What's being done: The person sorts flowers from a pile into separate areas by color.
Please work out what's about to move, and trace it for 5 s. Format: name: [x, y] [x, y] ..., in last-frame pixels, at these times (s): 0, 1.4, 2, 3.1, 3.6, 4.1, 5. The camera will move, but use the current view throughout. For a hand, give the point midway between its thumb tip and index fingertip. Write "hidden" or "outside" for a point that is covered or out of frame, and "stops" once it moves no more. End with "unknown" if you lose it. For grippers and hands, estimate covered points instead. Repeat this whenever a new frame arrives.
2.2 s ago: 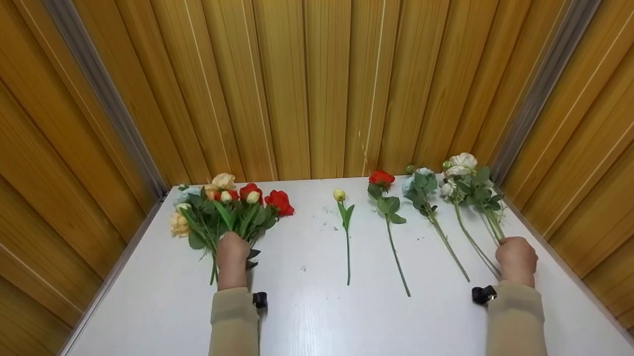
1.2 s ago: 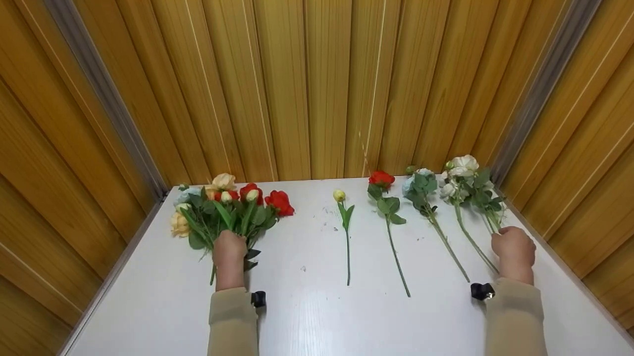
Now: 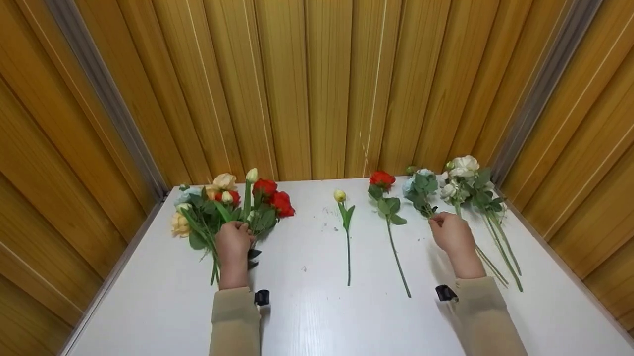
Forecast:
cream tulip: [246, 216] [326, 220] [332, 229] [341, 235] stops
red rose: [258, 226] [258, 226] [258, 226] [258, 226] [255, 235] [255, 229] [295, 216]
left hand: [252, 228] [335, 231] [321, 233] unknown
right hand: [436, 224] [338, 271] [343, 273] [357, 267] [357, 268] [357, 267] [353, 263]

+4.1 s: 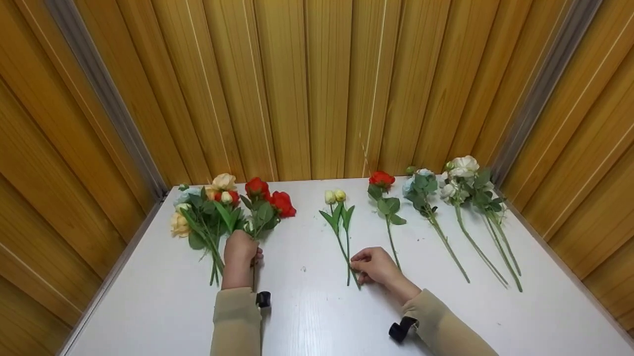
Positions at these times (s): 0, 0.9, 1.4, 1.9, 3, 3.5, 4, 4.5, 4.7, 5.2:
red rose: [255, 229] [295, 216] [325, 222] [332, 223] [368, 214] [389, 217] [388, 225] stops
left hand: [264, 250] [303, 233] [334, 237] [344, 241] [261, 223] [238, 235] [239, 246] [245, 247] [244, 241] [242, 238]
right hand: [357, 267] [352, 263] [342, 267] [343, 270] [379, 250] [403, 248] [407, 257] stops

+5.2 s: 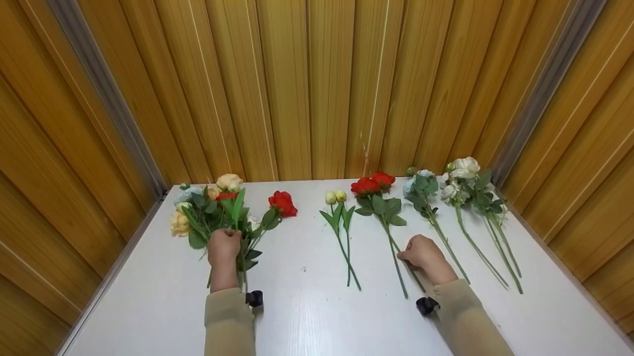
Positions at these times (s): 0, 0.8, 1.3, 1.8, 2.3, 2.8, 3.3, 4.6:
cream tulip: [236, 226] [249, 214] [272, 214] [303, 216] [333, 226] [334, 230] [344, 231] [348, 236]
left hand: [242, 237] [259, 224] [281, 222] [314, 228] [343, 238] [342, 238] [315, 229] [239, 244]
right hand: [409, 262] [410, 260] [399, 250] [365, 256] [341, 270] [343, 267] [352, 262] [357, 266]

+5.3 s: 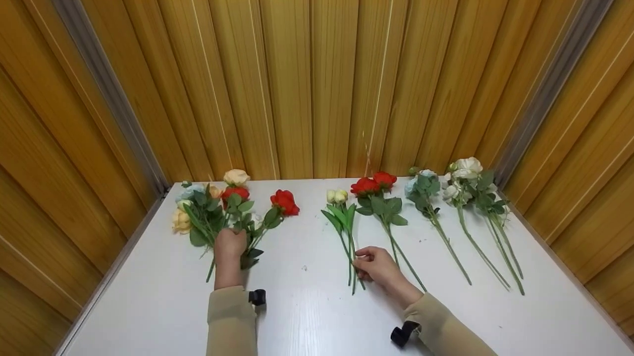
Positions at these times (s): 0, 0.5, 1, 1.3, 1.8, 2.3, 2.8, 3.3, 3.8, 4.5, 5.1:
red rose: [237, 223] [241, 226] [248, 214] [263, 208] [304, 208] [333, 213] [336, 219] [372, 205] [391, 212] [389, 220] [389, 222]
left hand: [248, 240] [250, 233] [259, 224] [272, 220] [314, 224] [343, 235] [348, 241] [304, 220] [229, 227] [219, 253] [225, 244]
right hand: [360, 262] [359, 263] [361, 261] [362, 257] [352, 256] [344, 262] [348, 265] [381, 244] [403, 245] [405, 253] [407, 250]

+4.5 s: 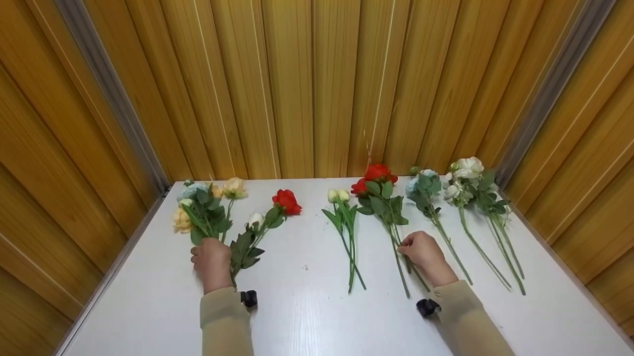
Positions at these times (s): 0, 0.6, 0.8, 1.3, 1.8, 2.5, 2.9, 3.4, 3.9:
light blue flower stem: [204, 219] [205, 218] [205, 217] [199, 211] [217, 187] [283, 177] [326, 182] [342, 191] [376, 185]
left hand: [220, 253] [225, 243] [221, 240] [209, 232] [229, 223] [293, 218] [337, 230] [352, 238] [301, 228]
right hand: [406, 253] [408, 250] [407, 249] [408, 248] [405, 241] [369, 254] [350, 261] [353, 266] [383, 252]

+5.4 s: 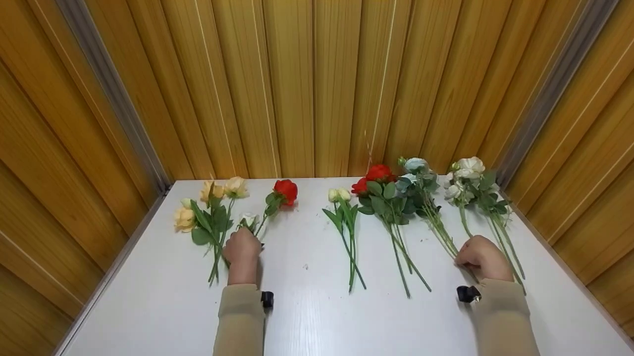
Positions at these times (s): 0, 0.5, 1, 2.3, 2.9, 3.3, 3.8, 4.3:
red rose: [258, 231] [255, 220] [263, 217] [312, 216] [336, 224] [349, 216] [394, 214] [396, 224]
left hand: [257, 245] [260, 222] [264, 222] [316, 227] [345, 238] [328, 232] [287, 226] [257, 239]
right hand: [467, 267] [466, 267] [468, 265] [376, 253] [347, 271] [365, 255] [407, 244] [413, 254]

